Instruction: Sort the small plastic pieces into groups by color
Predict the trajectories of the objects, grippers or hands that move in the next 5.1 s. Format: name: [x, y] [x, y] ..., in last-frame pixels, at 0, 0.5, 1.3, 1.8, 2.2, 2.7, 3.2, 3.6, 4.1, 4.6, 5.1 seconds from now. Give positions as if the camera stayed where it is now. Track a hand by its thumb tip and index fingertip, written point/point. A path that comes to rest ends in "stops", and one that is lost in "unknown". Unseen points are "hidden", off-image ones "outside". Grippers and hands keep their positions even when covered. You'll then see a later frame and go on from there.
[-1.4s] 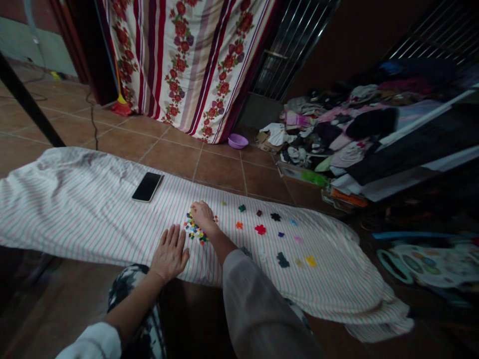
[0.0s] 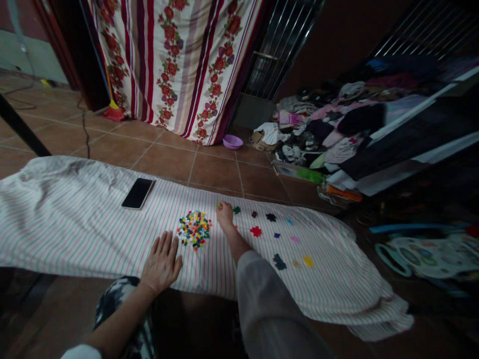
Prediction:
small light green plastic piece: hidden hidden hidden hidden hidden hidden hidden hidden [194, 212] [217, 205] [217, 207]
right hand: [219, 208]/[217, 204] [218, 207]/[215, 202] [218, 207]/[214, 205] [218, 207]/[215, 203] [219, 212]/[215, 207] [212, 222]/[207, 219] [196, 217]/[192, 216] [196, 217]/[192, 216] [196, 216]/[193, 214] [218, 208]/[216, 206] [220, 210]/[216, 208]

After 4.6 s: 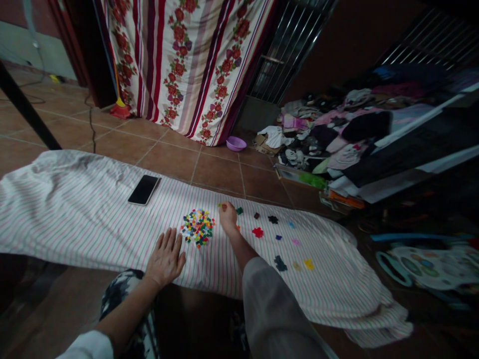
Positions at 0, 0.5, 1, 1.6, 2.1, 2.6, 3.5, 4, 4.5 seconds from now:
small yellow plastic piece: hidden hidden hidden hidden hidden [208, 214] [225, 222] [274, 241] [312, 267]
right hand: [222, 208]/[219, 206] [223, 210]/[220, 208] [223, 215]/[217, 211] [216, 214]/[210, 211] [211, 215]/[206, 213] [209, 217]/[205, 216] [226, 222]/[224, 220] [276, 242]/[273, 240] [318, 269]/[311, 266]

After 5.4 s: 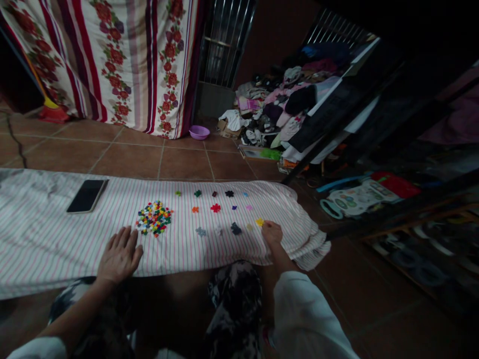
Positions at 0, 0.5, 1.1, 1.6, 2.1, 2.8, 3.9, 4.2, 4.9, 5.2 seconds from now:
left hand: [138, 247]/[136, 232] [139, 247]/[136, 231] [139, 246]/[135, 231] [135, 247]/[138, 235] [167, 246]/[174, 232] [179, 235]/[187, 222] [179, 235]/[186, 223] [179, 235]/[185, 224] [179, 239]/[184, 228] [175, 257]/[178, 241]
right hand: [265, 224]/[261, 224] [257, 219]/[254, 215] [191, 247]/[184, 245] [214, 243]/[208, 240] [252, 227]/[246, 223] [250, 201]/[245, 198] [246, 195]/[244, 192] [240, 192]/[238, 189] [196, 257]/[189, 257] [198, 269]/[190, 270]

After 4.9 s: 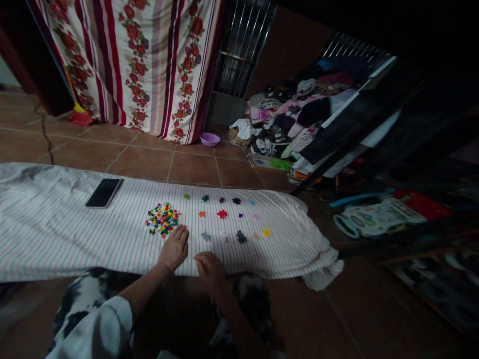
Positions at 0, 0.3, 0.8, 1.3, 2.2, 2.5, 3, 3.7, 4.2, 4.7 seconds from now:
small light green plastic piece: hidden hidden hidden hidden hidden hidden hidden [169, 199] [191, 192] [189, 193]
left hand: [184, 241]/[190, 232] [180, 260]/[184, 243] [164, 276]/[173, 257] [144, 257]/[151, 243] [137, 232]/[138, 228] [141, 232]/[140, 219] stops
right hand: [200, 261]/[193, 261] [201, 274]/[194, 274] [195, 289]/[187, 289] [190, 284]/[181, 286] [184, 229]/[177, 225] [182, 215]/[176, 214] [174, 203]/[170, 204] [171, 200]/[169, 200] [193, 194]/[189, 192] [191, 195]/[186, 194]

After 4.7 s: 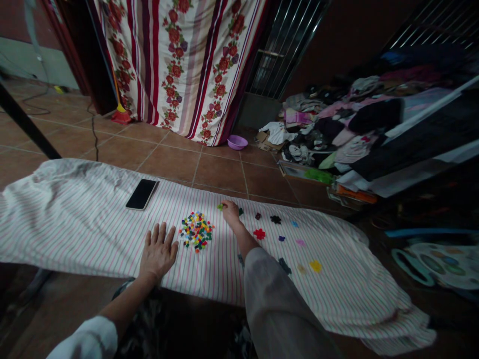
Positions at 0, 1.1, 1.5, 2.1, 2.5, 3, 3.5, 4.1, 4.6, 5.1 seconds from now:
pile of mixed colored plastic pieces: [196, 231] [196, 231] [196, 231] [191, 234] [190, 236] [193, 240] [195, 242] stops
right hand: [224, 208]/[218, 205] [214, 227]/[208, 221] [204, 221]/[202, 215] [185, 221]/[186, 213] [188, 231]/[188, 225] [200, 238]/[198, 233] [183, 223]/[180, 223] [203, 234]/[198, 232] [174, 233]/[174, 228] [185, 234]/[185, 234]

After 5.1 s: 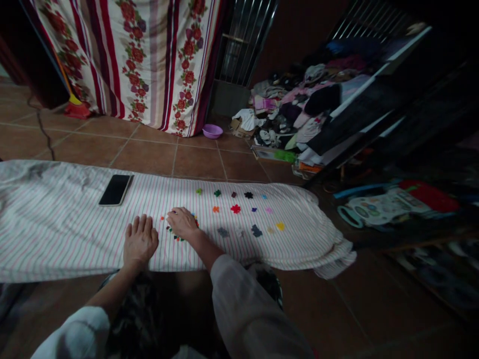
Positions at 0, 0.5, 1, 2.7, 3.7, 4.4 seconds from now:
small dark blue plastic piece: hidden hidden [180, 203] hidden [252, 204] [255, 208]
right hand: [168, 219]/[168, 220] [179, 215]/[173, 214] [184, 209]/[177, 205] unknown

